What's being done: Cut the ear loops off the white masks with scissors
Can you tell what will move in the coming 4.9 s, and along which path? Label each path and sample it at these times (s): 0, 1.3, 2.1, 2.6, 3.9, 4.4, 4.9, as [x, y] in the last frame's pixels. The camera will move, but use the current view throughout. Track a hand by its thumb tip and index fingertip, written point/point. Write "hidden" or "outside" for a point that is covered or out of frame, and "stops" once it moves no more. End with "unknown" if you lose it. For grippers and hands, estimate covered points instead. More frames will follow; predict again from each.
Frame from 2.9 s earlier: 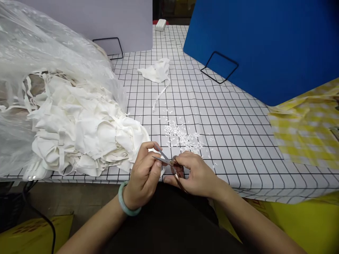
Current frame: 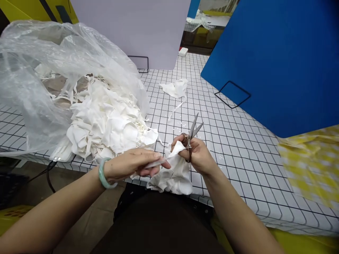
metal scissors with copper handles: [189, 140] [182, 159] [184, 169] [190, 169] [200, 170] [207, 168] [200, 164]
white mask with ear loops: [172, 175] [170, 176] [177, 179] [185, 179] [193, 180] [190, 180] [185, 180]
left hand: [165, 155]/[172, 171] [162, 148]/[169, 157] [176, 161]/[182, 172] [187, 160]/[190, 169] [201, 161]/[203, 171] [198, 158]/[198, 169] [189, 156]/[192, 168]
right hand: [172, 152]/[173, 146] [170, 168]/[176, 167] [174, 182]/[190, 183] [180, 181]/[196, 186] [189, 178]/[206, 185] [195, 173]/[202, 181] [187, 174]/[192, 171]

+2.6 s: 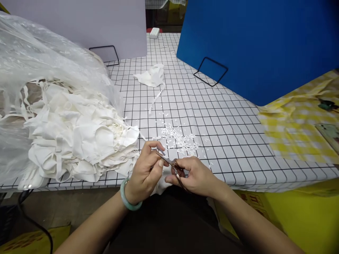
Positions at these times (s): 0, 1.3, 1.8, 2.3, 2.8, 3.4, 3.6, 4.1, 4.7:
metal scissors with copper handles: [173, 164] [184, 161] [191, 157] [182, 156] [161, 149] hidden [203, 131] [161, 138] [164, 116]
white mask with ear loops: [163, 180] [174, 177] [173, 176] [166, 179] [146, 186] [187, 165] [143, 175] [139, 159] [147, 142]
left hand: [163, 158]/[169, 167] [180, 154]/[184, 164] [177, 151]/[180, 162] [167, 152]/[173, 163] [133, 159]/[130, 176] [156, 184]/[155, 184] [129, 165]/[138, 163] [135, 142]/[137, 144] [145, 172]/[146, 176]
right hand: [163, 180]/[182, 179] [173, 173]/[191, 175] [179, 166]/[189, 171] [170, 170]/[176, 165] [147, 167]/[152, 158] [197, 119]/[220, 110] [174, 151]/[183, 145] [146, 157]/[150, 143] [144, 128]/[155, 123]

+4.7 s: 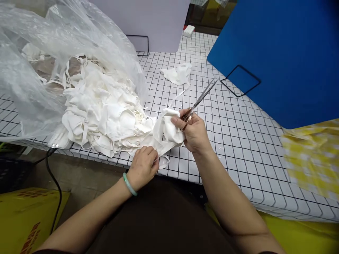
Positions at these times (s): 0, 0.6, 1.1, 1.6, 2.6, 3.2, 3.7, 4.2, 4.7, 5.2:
metal scissors with copper handles: [192, 110] [236, 86] [181, 120] [204, 46] [154, 112] [202, 131] [178, 104] [156, 118] [182, 156] [182, 156]
white mask with ear loops: [167, 132] [183, 126] [164, 140] [177, 70] stops
white mask with ear loops: hidden hidden hidden hidden [144, 124] [146, 119] [149, 122] [143, 116] [153, 121] [156, 119]
left hand: [155, 160]/[156, 163] [138, 140]/[130, 155] [168, 108]/[168, 117] [180, 70]/[178, 62] [147, 114]/[145, 118] [173, 131]/[178, 143] [151, 138]/[151, 144] [148, 126]/[158, 138] [170, 143]/[172, 155] [173, 146]/[177, 156]
right hand: [170, 117]/[179, 116] [198, 105]/[205, 103] [169, 124]/[176, 114] [192, 58]/[195, 63] [152, 119]/[157, 115] [172, 141]/[180, 131] [164, 122]/[171, 114] [145, 132]/[148, 126] [174, 168]/[184, 165] [174, 167]/[185, 166]

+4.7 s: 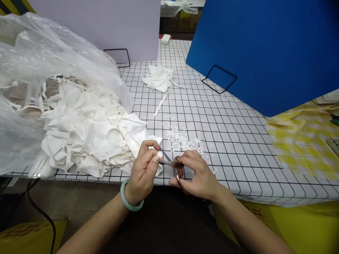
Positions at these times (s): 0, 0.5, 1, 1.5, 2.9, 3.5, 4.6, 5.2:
metal scissors with copper handles: [174, 164] [174, 164] [179, 164] [200, 161] [160, 120] [171, 160] [183, 162] [173, 161]
white mask with ear loops: [138, 134] [140, 132] [143, 132] [151, 133] [148, 153] [153, 143] [154, 140] [152, 149]
left hand: [157, 154]/[161, 167] [161, 157]/[166, 167] [168, 157]/[175, 166] [185, 154]/[186, 164] [140, 148]/[144, 157] [154, 151]/[161, 160] [174, 156]/[180, 165] [119, 156]/[129, 166]
right hand: [167, 179]/[177, 173] [167, 178]/[178, 175] [173, 174]/[187, 178] [190, 168]/[194, 170] [144, 135]/[151, 129] [162, 173]/[176, 170] [174, 170]/[189, 176] [163, 175]/[166, 159]

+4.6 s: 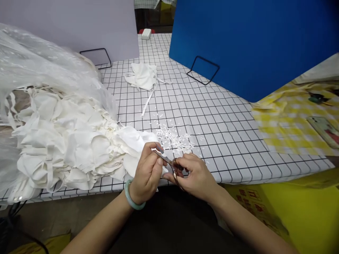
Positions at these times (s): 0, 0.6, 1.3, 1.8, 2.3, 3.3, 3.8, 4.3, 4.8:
metal scissors with copper handles: [171, 163] [163, 162] [150, 167] [154, 175] [154, 175] [172, 161] [176, 13] [133, 140] [180, 198]
white mask with ear loops: [138, 145] [140, 153] [143, 147] [143, 148] [144, 148] [147, 181] [146, 46] [140, 78] [140, 78]
white mask with ear loops: hidden hidden hidden hidden hidden hidden hidden [114, 148] [115, 199]
left hand: [160, 158]/[167, 167] [98, 169]/[111, 178] [130, 168]/[141, 178] [138, 178]/[147, 185] [140, 178]/[151, 184] [126, 212]/[123, 175] [128, 47]/[127, 29] [122, 163]/[124, 171] [91, 140]/[99, 140]
right hand: [163, 173]/[179, 176] [154, 178]/[156, 161] [134, 186]/[144, 175] [146, 194]/[164, 186] [146, 191]/[168, 186] [136, 197]/[154, 178] [158, 36]/[169, 25] [131, 149]/[132, 144] [151, 238]/[163, 210]

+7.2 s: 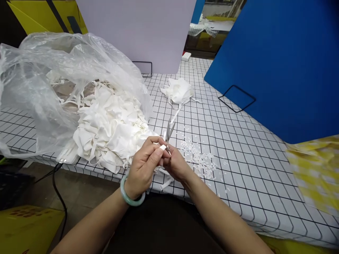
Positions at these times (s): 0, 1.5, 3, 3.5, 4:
metal scissors with copper handles: [167, 140] [187, 171] [169, 143] [233, 131] [184, 157]
white mask with ear loops: [151, 140] [161, 143] [117, 137] [128, 143] [135, 143]
left hand: [161, 149]/[170, 159] [178, 163]/[183, 174] unknown
right hand: [154, 155]/[158, 150] [177, 180]/[195, 187] [169, 149]/[169, 146] [192, 147]/[204, 143] [161, 174]/[169, 167]

